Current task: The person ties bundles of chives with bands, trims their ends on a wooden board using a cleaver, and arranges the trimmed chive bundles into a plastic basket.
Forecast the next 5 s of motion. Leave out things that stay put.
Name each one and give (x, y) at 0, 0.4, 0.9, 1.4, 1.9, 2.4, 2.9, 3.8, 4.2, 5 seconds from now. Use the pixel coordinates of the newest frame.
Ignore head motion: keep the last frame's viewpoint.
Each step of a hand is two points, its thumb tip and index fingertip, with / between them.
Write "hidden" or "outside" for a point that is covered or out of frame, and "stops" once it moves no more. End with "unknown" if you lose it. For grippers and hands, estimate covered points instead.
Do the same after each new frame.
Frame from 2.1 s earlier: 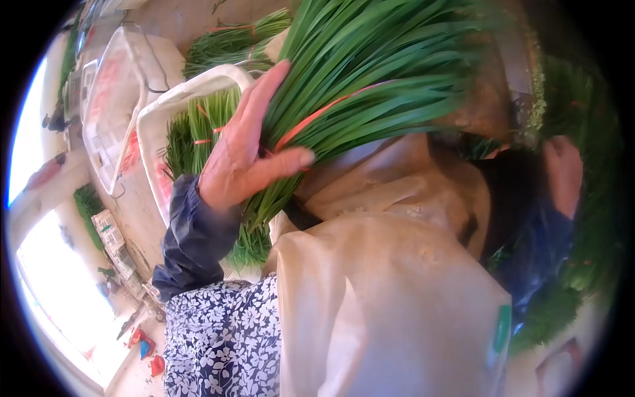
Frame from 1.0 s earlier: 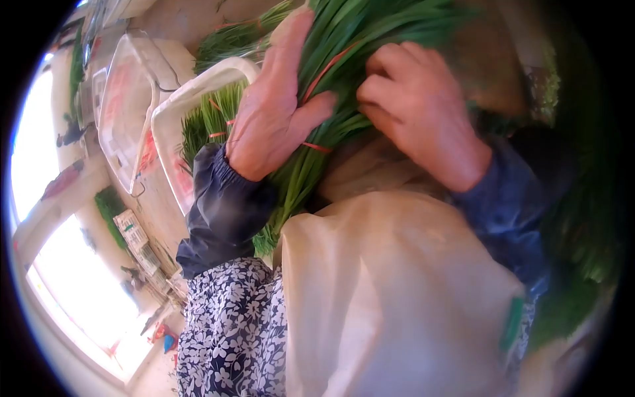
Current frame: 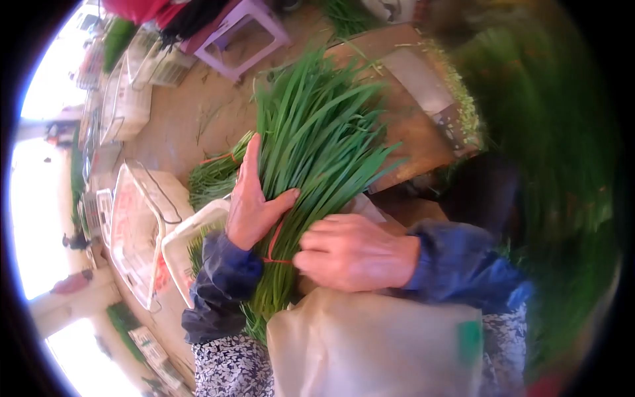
chive bundle tied with red band: (303, 179) (286, 192) (284, 196) (290, 203) (282, 197) (314, 160) (311, 171) (324, 175) (312, 179) (310, 194)
left hand: (289, 191)/(254, 135) (261, 200)/(215, 152) (255, 201)/(206, 161) (272, 209)/(229, 154) (261, 224)/(204, 167) (305, 210)/(241, 133) (261, 246)/(255, 187) (284, 256)/(278, 205) (281, 263)/(282, 212) (285, 259)/(292, 215)
right hand: (318, 270)/(317, 265) (321, 265)/(306, 232) (327, 259)/(314, 213) (331, 262)/(318, 212) (327, 252)/(302, 203) (343, 209)/(325, 167) (374, 179)/(369, 159) (322, 254)/(298, 239) (348, 216)/(334, 201) (349, 180)/(354, 177)

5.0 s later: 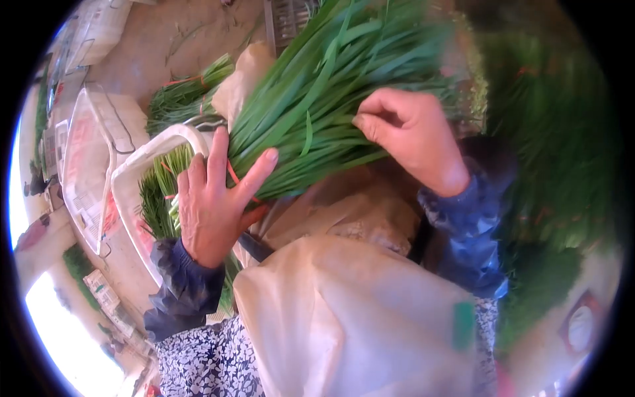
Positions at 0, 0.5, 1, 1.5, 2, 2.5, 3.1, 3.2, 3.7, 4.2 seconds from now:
chive bundle tied with red band: (303, 129) (311, 119) (285, 147) (243, 151) (221, 51) (251, 70) (192, 28) hidden (329, 52) (367, 50)
steel cleaver: (450, 50) (450, 50) (450, 50) (450, 50) (450, 50) (450, 50) (450, 50) (450, 50) (450, 50) (469, 53)
left hand: (254, 206)/(274, 153) (250, 202)/(274, 163) (246, 210)/(269, 169) (202, 207)/(125, 178) (228, 79)/(212, 13) (221, 124)/(222, 18) (181, 118)/outside unknown
right hand: (359, 122)/(364, 120) (413, 87)/(424, 95) (475, 62)/(473, 42) (273, 181)/(216, 118) (288, 126)/outside (204, 180)/outside unknown

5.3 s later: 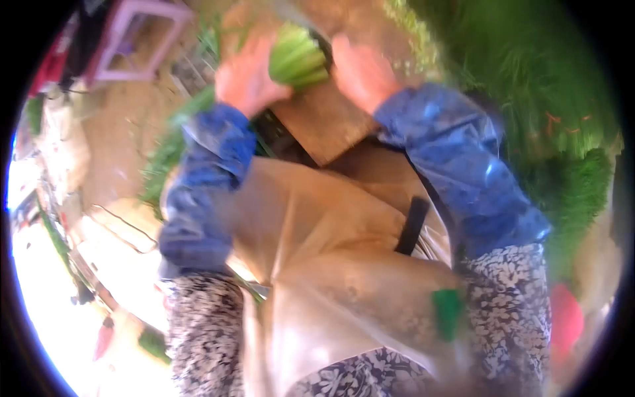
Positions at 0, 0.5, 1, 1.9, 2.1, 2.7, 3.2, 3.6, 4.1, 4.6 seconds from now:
chive bundle tied with red band: (273, 74) (138, 83) (105, 292) (218, 228) (212, 221) (216, 206) (212, 203) (203, 209) stops
steel cleaver: (316, 35) (331, 29) (338, 41) stops
left hand: (286, 85)/(277, 37) (180, 90)/(91, 50) unknown
right hand: (339, 63)/(344, 57) (368, 70)/(356, 42) (214, 324)/(120, 81) (284, 155)/(269, 141) (266, 211)/(252, 201) (279, 142)/(266, 124) (245, 139)/(242, 125) (240, 139)/(210, 111) (226, 176)/(210, 171) (353, 96)/(350, 88)

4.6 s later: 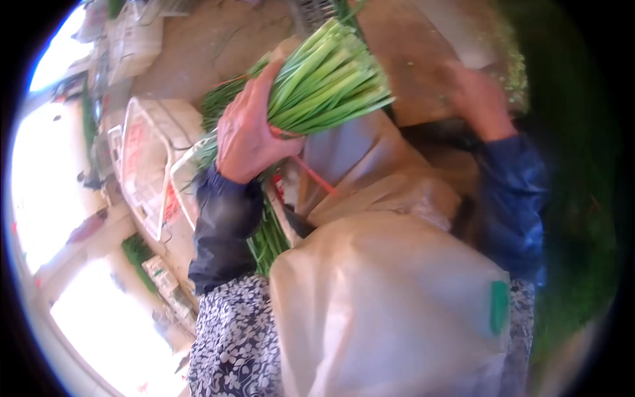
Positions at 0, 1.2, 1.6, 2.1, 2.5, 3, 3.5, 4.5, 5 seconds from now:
chive bundle tied with red band: (293, 104) (278, 163) (300, 125) (327, 110) (252, 156) (240, 174) (31, 230) (201, 249) (214, 206)
left hand: (299, 132)/(278, 64) (275, 243)/(271, 218) (281, 194)/(269, 176) (285, 190)/(275, 183) (282, 192)/(275, 184) (222, 214)/(216, 202) (103, 217)/(76, 88) (206, 235)/(188, 233) (218, 193)/(203, 194)
right hand: (454, 83)/(453, 76) (273, 193)/(282, 187) (258, 237)/(277, 228) (270, 241)/(293, 233) (284, 218)/(278, 193) (292, 167)/(232, 135) unknown

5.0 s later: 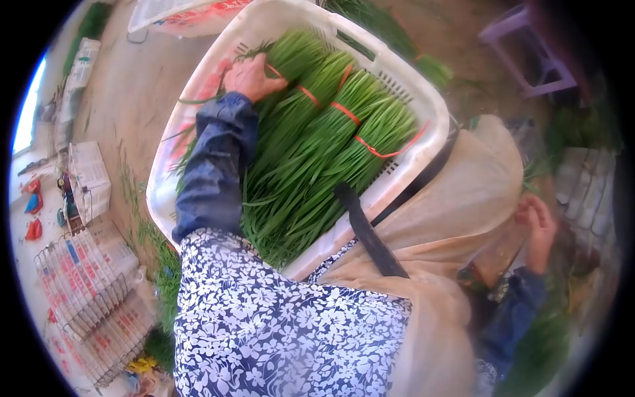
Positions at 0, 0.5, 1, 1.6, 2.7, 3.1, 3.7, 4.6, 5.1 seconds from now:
chive bundle tied with red band: (263, 89) (241, 110) (244, 129) (294, 72) hidden hidden hidden hidden hidden
steel cleaver: (524, 256) (524, 256) (524, 256) (524, 256) (524, 256) (524, 256) (524, 256) (542, 297) (537, 284)
chive bundle tied with red band: hidden hidden hidden hidden (519, 294) (524, 304) (593, 284) (532, 229) (521, 208)
left hand: (284, 84)/(261, 59) (286, 67)/(267, 49) (324, 59)/(289, 44) (305, 55)/(299, 35) (350, 56)/(351, 25) (552, 239)/(564, 211) unknown
right hand: (531, 207)/(528, 197) (535, 218)/(534, 209) (536, 210)/(534, 200) (521, 245)/(521, 234) (523, 288)/(532, 301) (523, 303)/(534, 314) (525, 282)/(542, 278) (530, 306)/(525, 304) (520, 302)/(516, 306)

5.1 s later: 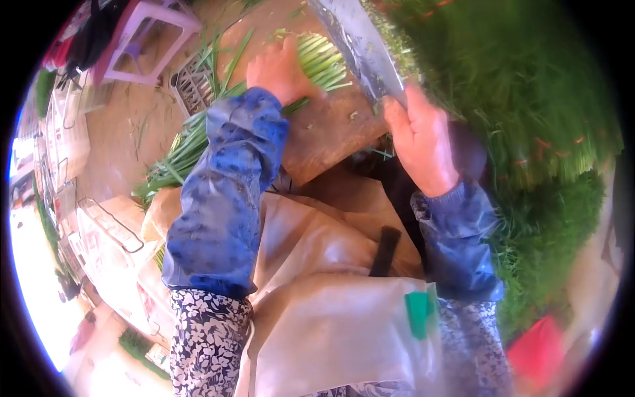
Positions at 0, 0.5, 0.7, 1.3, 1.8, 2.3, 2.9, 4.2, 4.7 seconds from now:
steel cleaver: (359, 48) (347, 49) (346, 44) (352, 34) (336, 28) (319, 30) (374, 51) (355, 64) (319, 24)
chive bundle tied with red band: (243, 99) (241, 110) (241, 109) (238, 108) (242, 100) (237, 102) (243, 105) (239, 118) (231, 97)
left hand: (315, 91)/(289, 49) (315, 86)/(294, 50) (311, 78)/(296, 53) (323, 73)/(305, 43) (331, 93)/(311, 53) (316, 92)/(296, 58) (320, 98)/(297, 55) (325, 91)/(304, 46) (317, 90)/(291, 30)
right hand: (384, 103)/(398, 109) (375, 93)/(391, 96) (377, 86)/(391, 87) (360, 66)/(367, 76) (371, 65)/(371, 69) (353, 50)/(360, 54) (393, 80)/(398, 87) (377, 92)/(377, 94) (347, 63)/(355, 61)

